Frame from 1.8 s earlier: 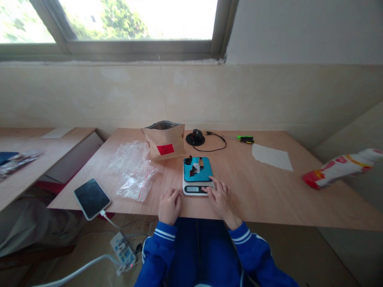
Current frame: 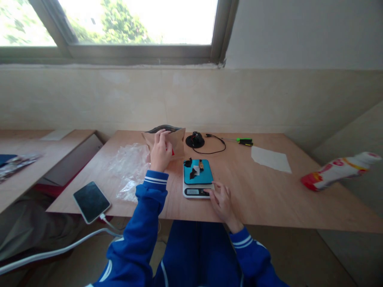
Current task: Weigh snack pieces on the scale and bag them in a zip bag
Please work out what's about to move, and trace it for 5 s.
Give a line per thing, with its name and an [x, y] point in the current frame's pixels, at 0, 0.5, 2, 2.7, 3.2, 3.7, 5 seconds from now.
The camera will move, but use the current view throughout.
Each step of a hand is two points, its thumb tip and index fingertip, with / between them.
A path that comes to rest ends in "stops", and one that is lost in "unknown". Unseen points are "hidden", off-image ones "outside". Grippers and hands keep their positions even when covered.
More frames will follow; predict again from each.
brown paper pouch with red label: [167, 143] [167, 148] [162, 156] [166, 145] stops
dark curled dried snack piece: [188, 163] [188, 163] [188, 163] [188, 163] [188, 163] [188, 165] [173, 176]
dark and tan dried snack piece: [193, 174] [193, 174] [193, 174] [193, 174] [193, 174] [193, 174] [170, 181]
narrow brown dried snack piece: [201, 165] [201, 165] [201, 165] [201, 165] [201, 165] [203, 164] [226, 171]
broad tan dried snack piece: hidden hidden hidden [214, 154] [223, 181] stops
left hand: [168, 142]/[171, 132] [173, 149]/[174, 149] [174, 166]/[174, 165] [169, 148]/[158, 136] [183, 162]/[181, 154] [186, 166]/[190, 164] [175, 179]/[175, 178]

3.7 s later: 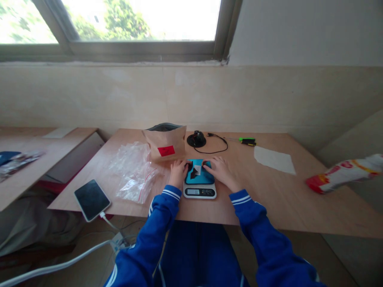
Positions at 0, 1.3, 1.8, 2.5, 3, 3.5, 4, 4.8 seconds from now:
dark curled dried snack piece: [189, 165] [173, 176] [191, 168] [189, 171] stops
dark and tan dried snack piece: [193, 174] [171, 181] [171, 175] [176, 179] [175, 176] [177, 176] [181, 178] [200, 178]
narrow brown dried snack piece: [204, 164] [227, 171] [229, 172] [218, 168] [213, 162] [205, 167] stops
left hand: [187, 165]/[191, 163] [176, 178]/[176, 178] [196, 173]/[196, 173] [178, 179]/[177, 174] [179, 177]/[177, 174] [181, 177]/[179, 174] [185, 180]/[184, 177] [206, 179]/[204, 174]
right hand: [205, 165]/[204, 163] [227, 177]/[229, 170] [226, 173]/[231, 170] [215, 168]/[213, 164] [215, 165]/[212, 159] [217, 170]/[212, 160] [234, 182]/[231, 176] [230, 181]/[232, 177]

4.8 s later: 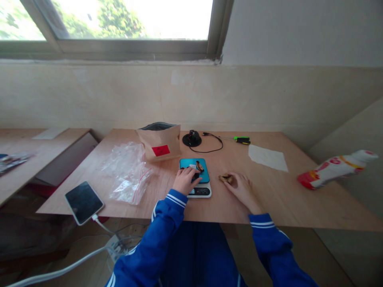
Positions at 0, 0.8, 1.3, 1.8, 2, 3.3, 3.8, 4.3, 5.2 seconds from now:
dark curled dried snack piece: [183, 169] [183, 169] [183, 169] [183, 169] [183, 169] [167, 173] [165, 182] [165, 182] [162, 185]
dark and tan dried snack piece: [195, 177] [191, 176] [191, 176] [191, 176] [191, 176] [172, 172] [169, 182] [168, 182] [187, 177]
narrow brown dried snack piece: [200, 166] [200, 166] [200, 166] [200, 166] [199, 166] [213, 169] [217, 174] stops
broad tan dried snack piece: [226, 178] [227, 174] [203, 164] [193, 162] [200, 160] [209, 164] [226, 180] stops
left hand: [201, 178]/[199, 173] [174, 174]/[179, 170] [182, 182]/[189, 174] [180, 183]/[187, 176] [178, 181]/[184, 175] [173, 176]/[172, 169] [167, 186]/[166, 176] [167, 186]/[167, 177] [183, 180]/[182, 170]
right hand: [225, 180]/[227, 175] [226, 175]/[226, 174] [204, 164]/[203, 164] [194, 163]/[193, 160] [201, 162]/[200, 159] [209, 167]/[209, 163] [223, 181]/[225, 172] [220, 182]/[223, 172] [219, 178]/[219, 174]

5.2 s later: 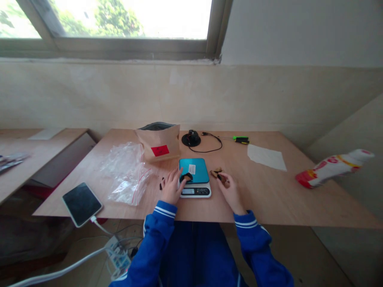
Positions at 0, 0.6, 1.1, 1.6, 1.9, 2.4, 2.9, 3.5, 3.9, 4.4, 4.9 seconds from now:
dark curled dried snack piece: [162, 185] [166, 183] [184, 168] stops
narrow brown dried snack piece: [215, 172] [215, 172] [218, 172] [199, 165] stops
broad tan dried snack piece: [223, 179] [199, 178] [199, 178] [199, 178] [199, 178] [199, 178] [199, 178] [199, 178] [198, 179] [200, 174] [199, 174]
left hand: [182, 180]/[182, 170] [168, 183]/[169, 179] [177, 172]/[180, 170] [166, 192]/[170, 189] [165, 194]/[169, 192] [164, 194]/[169, 193] [165, 194]/[169, 194] [165, 194]/[169, 193] [181, 188]/[185, 177] [182, 186]/[186, 176] [172, 181]/[176, 170]
right hand: [218, 178]/[218, 174] [214, 173]/[213, 166] [217, 174]/[218, 170] [216, 167]/[211, 164] [234, 183]/[229, 182] [235, 186]/[230, 185] [235, 186]/[230, 185] [234, 186]/[230, 184] [199, 183]/[193, 175] [202, 176]/[198, 171] [204, 166]/[199, 163]

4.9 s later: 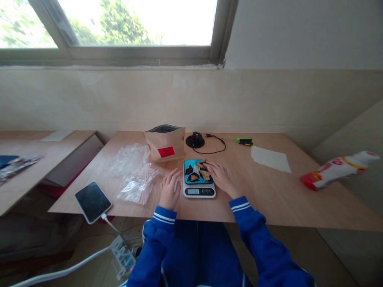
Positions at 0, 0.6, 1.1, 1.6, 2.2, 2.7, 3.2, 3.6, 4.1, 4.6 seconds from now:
brown paper pouch with red label: [166, 143] [166, 147] [162, 156] [162, 158] [165, 157] [171, 153] [171, 150] stops
small brown dried snack piece: hidden hidden hidden hidden hidden [192, 141] [195, 159] [196, 162] [189, 158] [192, 158]
left hand: [178, 181]/[182, 172] [170, 147]/[170, 141] [175, 164]/[177, 164] [175, 167]/[175, 166] [176, 165]/[163, 163] [170, 156]/[160, 145] [169, 153]/[166, 150] stops
right hand: [209, 167]/[203, 165] [186, 132]/[177, 133] [175, 157]/[173, 158] unknown

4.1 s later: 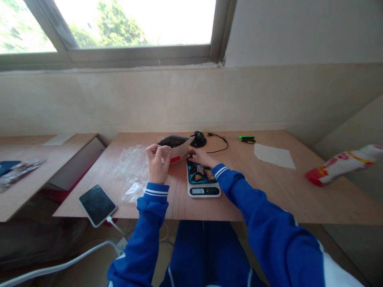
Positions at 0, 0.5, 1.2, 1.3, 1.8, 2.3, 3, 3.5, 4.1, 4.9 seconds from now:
brown paper pouch with red label: [175, 148] [174, 150] [172, 155] [171, 155] [172, 156] [173, 150] [168, 145] stops
small brown dried snack piece: [191, 157] [195, 157] hidden hidden hidden [192, 154] [190, 153] [193, 148] [202, 151] [206, 155]
small tan dried snack piece: hidden hidden hidden hidden [166, 146] [178, 176] [177, 173] [178, 172] [202, 162] [196, 163]
left hand: [171, 152]/[169, 148] [170, 153]/[169, 148] [171, 158]/[172, 155] [172, 158]/[172, 157] [171, 157]/[163, 151] [171, 150]/[168, 146] [178, 173]/[178, 166] [179, 172]/[179, 171] [200, 165]/[203, 162] [195, 165]/[194, 162]
right hand: [189, 159]/[188, 154] [199, 156]/[193, 156] [178, 150]/[171, 153] [173, 151]/[172, 151] [170, 149]/[174, 152] [190, 138]/[183, 139] [190, 156]/[187, 156] [192, 151]/[193, 150] [204, 150]/[203, 152] [212, 155]/[209, 156]

